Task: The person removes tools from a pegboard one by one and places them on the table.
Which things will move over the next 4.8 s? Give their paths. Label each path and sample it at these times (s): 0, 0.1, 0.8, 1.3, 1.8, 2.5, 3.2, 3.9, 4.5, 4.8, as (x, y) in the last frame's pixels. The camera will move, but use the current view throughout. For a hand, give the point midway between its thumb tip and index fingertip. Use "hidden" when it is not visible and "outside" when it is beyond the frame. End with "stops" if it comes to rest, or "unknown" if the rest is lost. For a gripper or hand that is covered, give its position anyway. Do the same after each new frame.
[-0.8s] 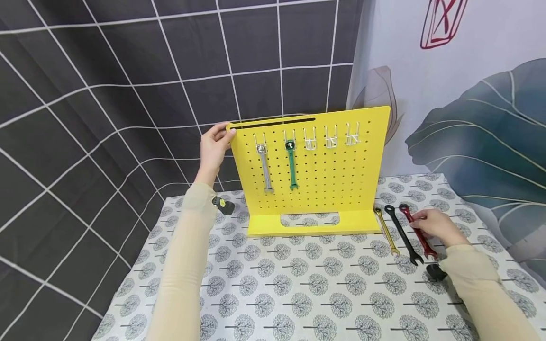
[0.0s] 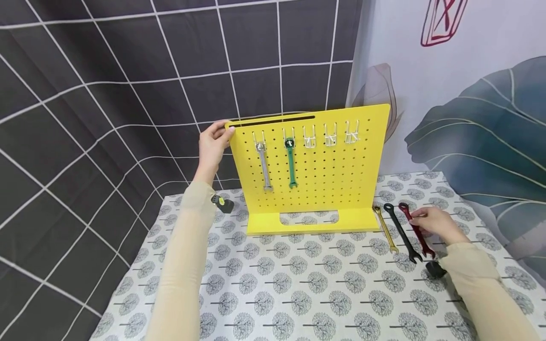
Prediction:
right hand: (418, 218) (418, 216) (400, 199) (384, 189) (370, 182) (352, 175) (338, 171) (323, 167) (309, 165) (304, 164)

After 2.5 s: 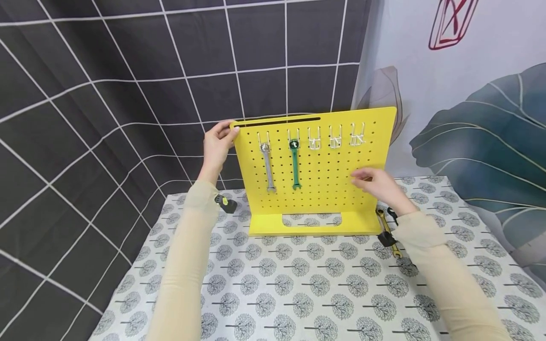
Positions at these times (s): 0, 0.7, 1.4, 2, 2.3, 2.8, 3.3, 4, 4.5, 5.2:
right hand: (356, 178) (342, 173) (327, 169) (314, 167) (309, 165) (301, 163) (296, 165) stops

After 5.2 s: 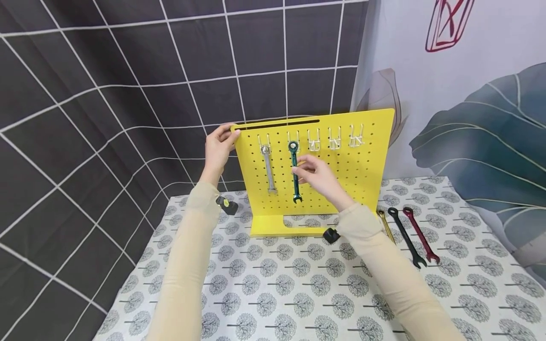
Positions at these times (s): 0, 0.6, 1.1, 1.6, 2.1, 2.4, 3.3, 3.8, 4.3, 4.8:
green wrench: (295, 171) (297, 170) (312, 163) (331, 156) (354, 150) (370, 147) (423, 150) (442, 157) (451, 177) (452, 194)
right hand: (296, 165) (299, 163) (313, 157) (333, 150) (358, 142) (374, 139) (429, 141) (447, 149) (454, 167) (452, 183)

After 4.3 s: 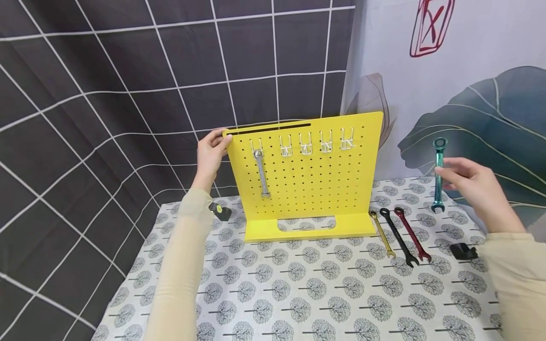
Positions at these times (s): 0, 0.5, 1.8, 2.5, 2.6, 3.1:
green wrench: (438, 176) (440, 192) (431, 217) (427, 224) stops
right hand: (441, 166) (439, 183) (436, 206) (431, 214) stops

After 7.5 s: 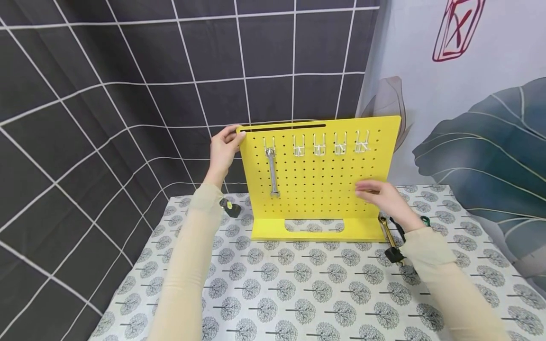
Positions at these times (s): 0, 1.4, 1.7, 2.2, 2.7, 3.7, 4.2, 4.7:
right hand: (360, 188) (307, 173) (299, 172) (289, 171) (281, 172) (273, 171) stops

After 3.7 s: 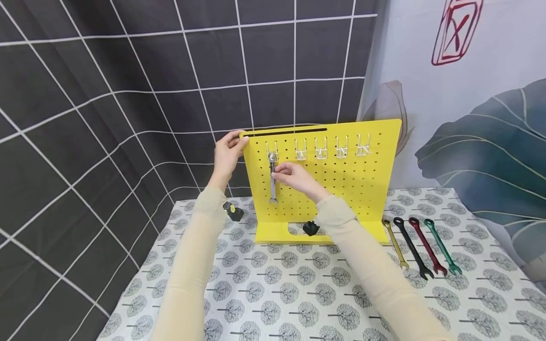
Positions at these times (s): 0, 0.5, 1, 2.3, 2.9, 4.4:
silver wrench: (273, 178) (273, 183) (275, 185) (274, 181) (280, 178) (363, 144)
right hand: (276, 174) (274, 174) (275, 176) (273, 172) (280, 169) (366, 130)

